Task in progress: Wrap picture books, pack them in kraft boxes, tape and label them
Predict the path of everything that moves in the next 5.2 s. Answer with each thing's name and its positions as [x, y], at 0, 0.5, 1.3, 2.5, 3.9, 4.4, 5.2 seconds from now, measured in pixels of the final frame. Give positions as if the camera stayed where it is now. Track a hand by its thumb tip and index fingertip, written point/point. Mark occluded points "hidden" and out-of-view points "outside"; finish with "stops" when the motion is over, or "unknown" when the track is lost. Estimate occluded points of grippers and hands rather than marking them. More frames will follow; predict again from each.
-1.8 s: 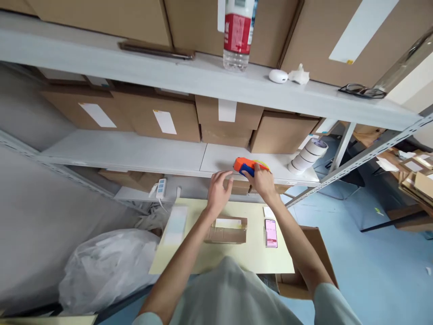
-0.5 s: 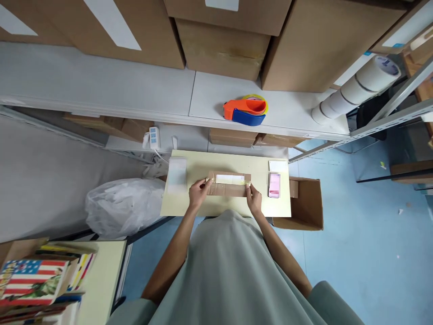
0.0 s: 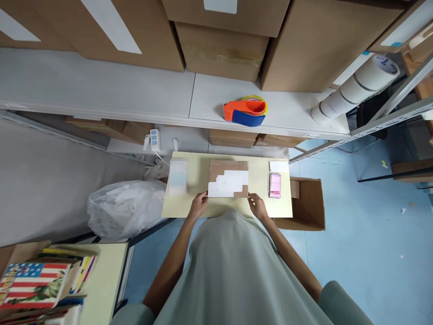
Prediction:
small kraft box with white labels: [228, 179] [228, 183] [228, 181] [218, 174] [218, 174] [222, 186] [226, 188]
white foam-wrapped picture books: [178, 176] [178, 176] [178, 176] [178, 171] [236, 183] [230, 173] [222, 185]
left hand: [210, 197]/[211, 194] [210, 180]/[210, 176] [204, 182]/[201, 189] [189, 170]/[173, 171] [237, 179]/[235, 173] [211, 188]/[210, 184] [213, 196]/[206, 181]
right hand: [249, 198]/[244, 194] [247, 181]/[247, 180] [254, 182]/[253, 189] [260, 190]/[261, 192] [249, 183]/[242, 184] [246, 175]/[242, 170] [232, 186]/[229, 184]

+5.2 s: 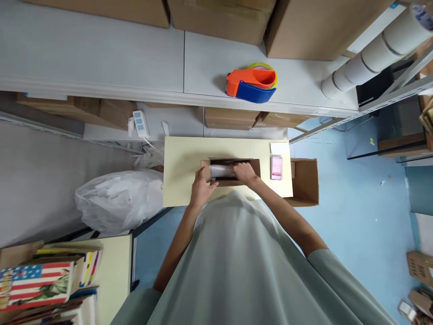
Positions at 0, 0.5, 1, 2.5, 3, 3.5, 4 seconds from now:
orange and blue tape dispenser: [252, 84] [252, 84] [252, 84] [252, 84] [252, 84] [246, 91] [241, 162]
left hand: [217, 182]/[207, 167] [216, 181]/[213, 164] [223, 185]/[215, 167] [221, 173]/[220, 166] [221, 146]/[221, 137] [208, 130]/[206, 113] [202, 171]/[204, 161]
right hand: [235, 171]/[231, 169] [255, 166]/[251, 164] [246, 154]/[247, 147] [256, 170]/[253, 168] [261, 126]/[264, 118] [238, 104]/[249, 89] [238, 175]/[240, 163]

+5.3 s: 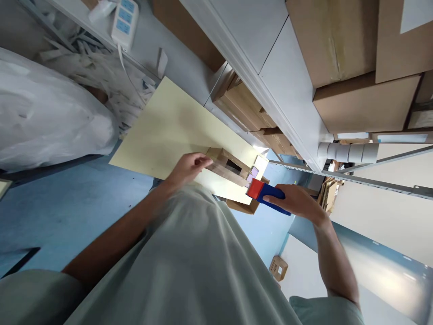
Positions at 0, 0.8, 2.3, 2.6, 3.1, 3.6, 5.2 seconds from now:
orange and blue tape dispenser: [265, 193] [250, 174] [250, 177] [255, 181] [245, 180] [244, 179] [253, 178]
left hand: [216, 162]/[213, 165] [210, 157]/[210, 151] [220, 165]/[224, 159] [216, 167]/[222, 159] [216, 169]/[224, 156] [231, 171]/[230, 158] [231, 168]/[225, 151]
right hand: [261, 196]/[275, 203] [248, 174]/[265, 183] [248, 179]/[262, 185] [251, 181]/[262, 188] [244, 181]/[245, 178] [243, 180]/[243, 178] [252, 178]/[250, 183]

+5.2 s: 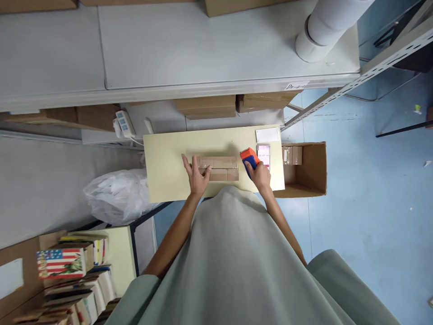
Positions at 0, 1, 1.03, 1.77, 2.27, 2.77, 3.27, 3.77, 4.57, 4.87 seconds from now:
orange and blue tape dispenser: [250, 160] hidden hidden [233, 184] [249, 192] [249, 193] [237, 186] [235, 179] [233, 176] [233, 180]
small kraft box with white labels: [218, 168] [194, 162] [194, 163] [194, 167] [194, 167] [194, 167] [194, 167] [193, 163] [194, 163] [197, 166]
left hand: [210, 166]/[197, 155] [179, 179]/[177, 175] [179, 179]/[177, 175] [183, 189]/[172, 178] [230, 198]/[229, 190] [231, 200]/[232, 200] [203, 189]/[205, 183] [210, 162]/[210, 150] [211, 164]/[211, 153] [214, 167]/[215, 155]

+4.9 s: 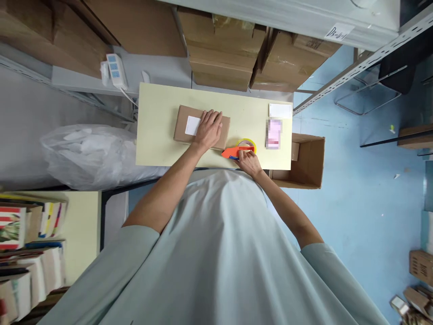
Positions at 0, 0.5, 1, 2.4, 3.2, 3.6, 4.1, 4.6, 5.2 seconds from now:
orange and blue tape dispenser: [239, 151] [234, 160] [243, 145] [220, 159] [243, 124] [240, 123] [231, 156] [246, 141] [238, 128]
small kraft box with white labels: [201, 127] [202, 137] [202, 137] [200, 135] [200, 134] [201, 139] [202, 134] stops
left hand: [224, 125]/[226, 114] [222, 136]/[227, 126] [221, 135]/[225, 127] [223, 129]/[222, 121] [224, 132]/[224, 125] [208, 115]/[198, 109] [225, 131]/[224, 127] [223, 141]/[224, 137] [225, 142]/[226, 136]
right hand: [233, 159]/[240, 153] [236, 165]/[234, 161] [243, 151]/[242, 146] [223, 163]/[219, 163] [246, 129]/[243, 127] [243, 129]/[239, 126] [236, 160]/[230, 159] [250, 144]/[245, 142] [238, 134]/[235, 134]

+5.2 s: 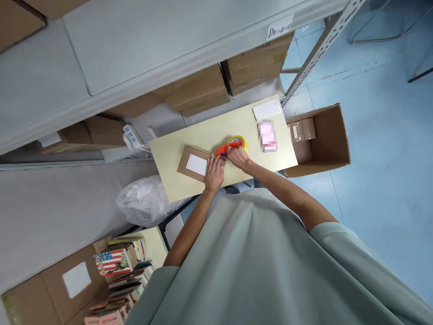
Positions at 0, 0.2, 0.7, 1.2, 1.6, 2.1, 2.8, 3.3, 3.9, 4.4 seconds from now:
orange and blue tape dispenser: [231, 146] [235, 147] [166, 38] [156, 27] stops
small kraft box with white labels: [200, 165] [199, 165] [194, 177] [194, 177] [202, 165] [213, 164] [227, 160] [221, 166] [218, 163] [220, 158]
left hand: [222, 165]/[223, 158] [223, 165]/[223, 157] [154, 89]/[162, 81] [106, 98]/[121, 96] [177, 143]/[175, 141] [190, 149]/[194, 153] [215, 169]/[213, 169] [212, 167]/[212, 167] [204, 178]/[206, 166] [221, 138]/[223, 132]
right hand: [232, 152]/[231, 151] [232, 153]/[235, 149] [159, 65]/[177, 46] [151, 44]/[156, 18] [223, 147]/[231, 148] [235, 160]/[230, 160] [241, 154]/[245, 155] [237, 156]/[240, 166] [238, 158]/[237, 163] [272, 115]/[272, 117]

